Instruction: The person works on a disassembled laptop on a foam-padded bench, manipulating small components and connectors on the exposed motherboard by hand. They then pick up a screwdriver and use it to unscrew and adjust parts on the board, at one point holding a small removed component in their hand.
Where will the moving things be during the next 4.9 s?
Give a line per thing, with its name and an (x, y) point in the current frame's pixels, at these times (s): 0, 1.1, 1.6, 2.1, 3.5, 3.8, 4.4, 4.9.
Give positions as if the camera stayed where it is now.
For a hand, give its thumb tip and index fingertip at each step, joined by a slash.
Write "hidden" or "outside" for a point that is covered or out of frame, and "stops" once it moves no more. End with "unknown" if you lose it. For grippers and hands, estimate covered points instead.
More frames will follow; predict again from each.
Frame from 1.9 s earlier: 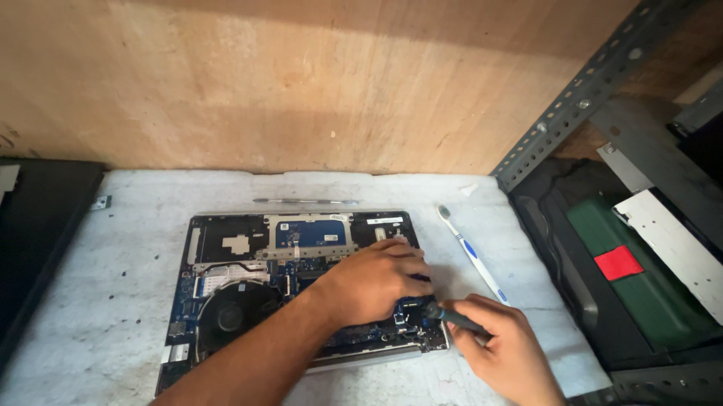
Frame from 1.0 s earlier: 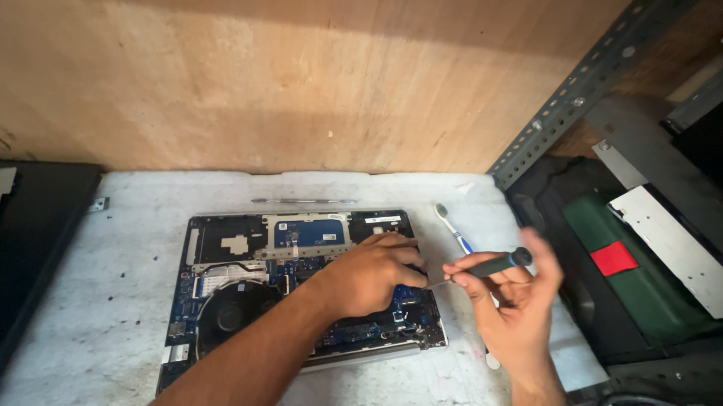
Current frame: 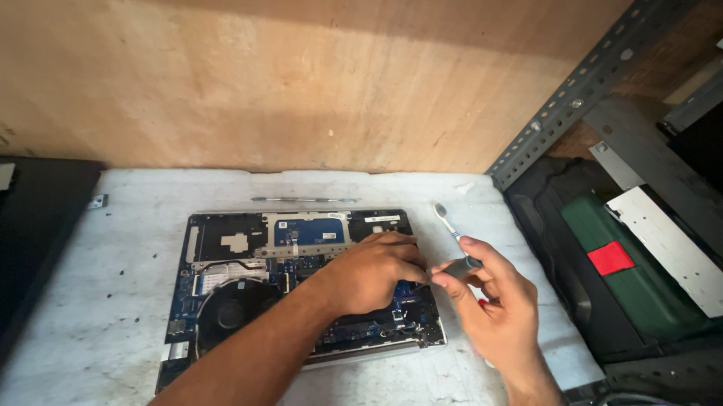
green-handled screwdriver: (456, 267) (453, 262) (460, 260) (466, 257) (538, 249) (543, 250) (551, 244) (515, 227)
tiny screw: hidden hidden hidden hidden (452, 306) (460, 306) (483, 296) (437, 264)
left hand: (387, 286)/(424, 283) (393, 280)/(427, 268) (400, 276)/(428, 269) (399, 276)/(426, 270) (397, 294)/(426, 298) (402, 296)/(430, 304) (390, 290)/(428, 288) (415, 241)/(432, 251)
right hand: (446, 281)/(468, 239) (446, 273)/(449, 247) (450, 271)/(453, 244) (453, 274)/(461, 237) (561, 250)/(567, 215) (570, 246)/(574, 212) (582, 236)/(583, 205) (535, 218)/(548, 187)

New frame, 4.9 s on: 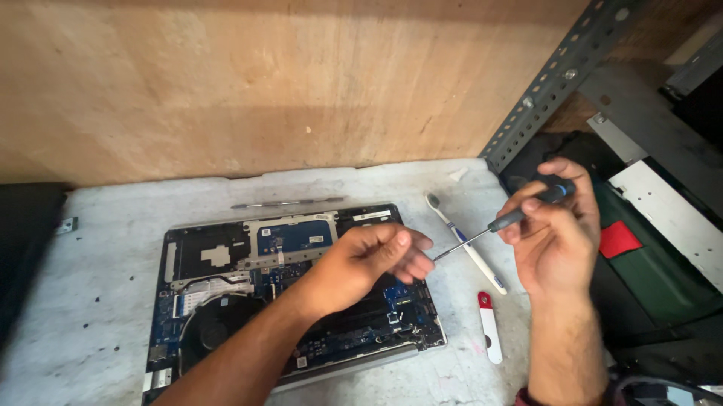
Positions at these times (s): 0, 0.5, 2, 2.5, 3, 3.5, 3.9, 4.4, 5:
green-handled screwdriver: (515, 215) (519, 213) (446, 273) (448, 270) (444, 273) (454, 266) (459, 279) (459, 279) (453, 311)
left hand: (408, 239)/(428, 247) (393, 229)/(404, 239) (397, 297)/(400, 288) (388, 295)/(399, 294) (394, 294)/(400, 291) (398, 300)/(401, 290) (396, 297)/(400, 287) (398, 299)/(403, 288) (400, 300)/(399, 297)
right hand: (537, 204)/(549, 169) (541, 204)/(561, 172) (431, 306)/(439, 296) (431, 302)/(438, 294) (426, 302)/(436, 293) (435, 284)/(433, 281) (438, 301)/(429, 291) (438, 300)/(428, 293) (450, 317)/(447, 314)

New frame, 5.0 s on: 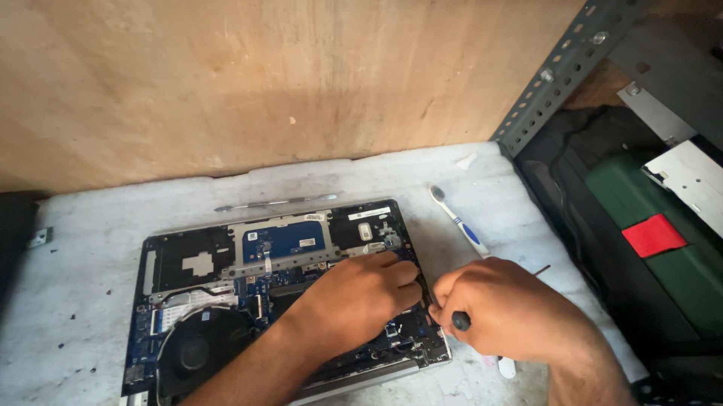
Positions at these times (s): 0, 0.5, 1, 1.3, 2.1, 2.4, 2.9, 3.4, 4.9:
green-handled screwdriver: (461, 320) (472, 287) (469, 282) (469, 286) (477, 304) (528, 247) (521, 288) (506, 307) (467, 315)
left hand: (398, 310)/(398, 306) (399, 309)/(405, 298) (399, 311)/(408, 296) (401, 309)/(408, 297) (400, 309)/(404, 302) (399, 311)/(399, 303) (376, 246)/(391, 244) (371, 228)/(384, 227) (462, 365)/(460, 323)
right hand: (457, 327)/(454, 323) (454, 303)/(444, 294) (451, 298)/(437, 290) (452, 302)/(437, 294) (455, 322)/(438, 314) (486, 247)/(460, 245) (488, 309)/(518, 261) (466, 337)/(485, 299) (444, 326)/(446, 299)

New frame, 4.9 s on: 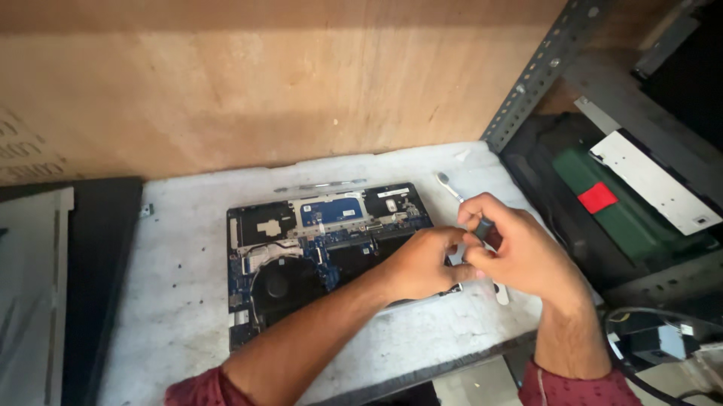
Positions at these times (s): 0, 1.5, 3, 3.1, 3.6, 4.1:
green-handled screwdriver: (480, 231) (508, 248) (527, 183) (488, 179) (463, 223) (459, 229)
left hand: (477, 273)/(473, 249) (424, 225)/(437, 227) (416, 219)/(422, 221) (418, 236)/(423, 233) (427, 251)/(419, 248) (427, 246)/(421, 242)
right hand: (465, 242)/(467, 221) (499, 246)/(508, 224) (526, 163)/(527, 151) (486, 177)/(477, 168) (450, 248)/(454, 238) (448, 253)/(447, 245)

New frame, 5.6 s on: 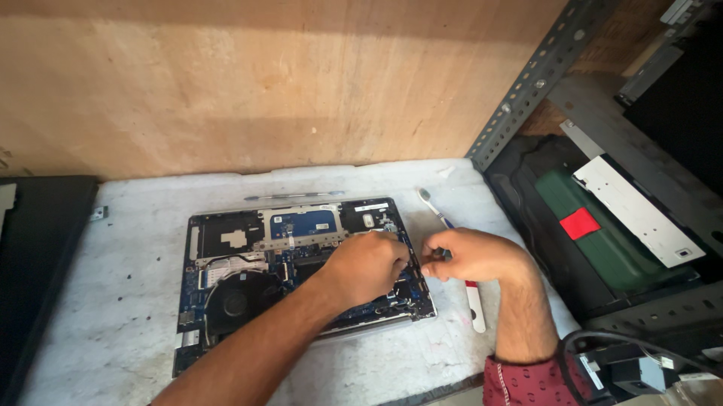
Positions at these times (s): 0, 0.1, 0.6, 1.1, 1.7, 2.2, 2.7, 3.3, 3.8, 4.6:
green-handled screwdriver: (441, 255) (441, 254) (435, 257) (437, 257) (436, 256) (436, 256) (487, 199) (458, 188) (461, 189) (454, 200)
left hand: (397, 267)/(397, 269) (396, 267)/(396, 269) (391, 270)/(397, 270) (391, 230)/(397, 238) (398, 272)/(398, 268) (400, 274)/(399, 271) (374, 221)/(388, 226) (384, 210)/(387, 224) (377, 206)/(384, 207) (374, 196)/(382, 205)
right hand: (424, 274)/(430, 271) (425, 272)/(433, 270) (420, 278)/(425, 273) (420, 278)/(429, 275) (421, 272)/(427, 267) (422, 272)/(425, 267) (481, 199)/(496, 181) (464, 186)/(493, 166) (468, 186)/(493, 166) (455, 194)/(488, 189)

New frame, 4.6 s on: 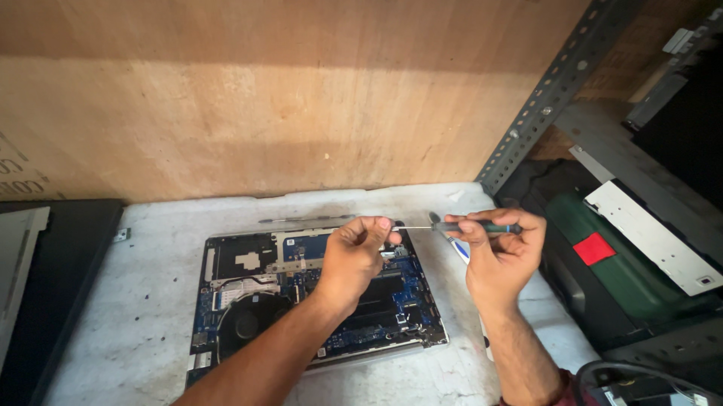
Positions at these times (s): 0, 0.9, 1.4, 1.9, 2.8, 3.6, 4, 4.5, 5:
green-handled screwdriver: (465, 227) (457, 230) (482, 230) (452, 244) (443, 244) (440, 251) stops
tiny screw: hidden (378, 213) (430, 276) hidden hidden hidden hidden hidden hidden
left hand: (386, 222)/(393, 231) (368, 208)/(379, 213) (398, 257)/(402, 254) (397, 292)/(409, 287) (397, 295)/(409, 289) stops
right hand: (467, 222)/(499, 217) (445, 228)/(487, 225) (475, 225)/(521, 187) (437, 256)/(470, 216) (429, 259)/(457, 221) (431, 267)/(453, 226) (429, 273)/(447, 232) (424, 271)/(446, 226) (430, 271)/(447, 227)

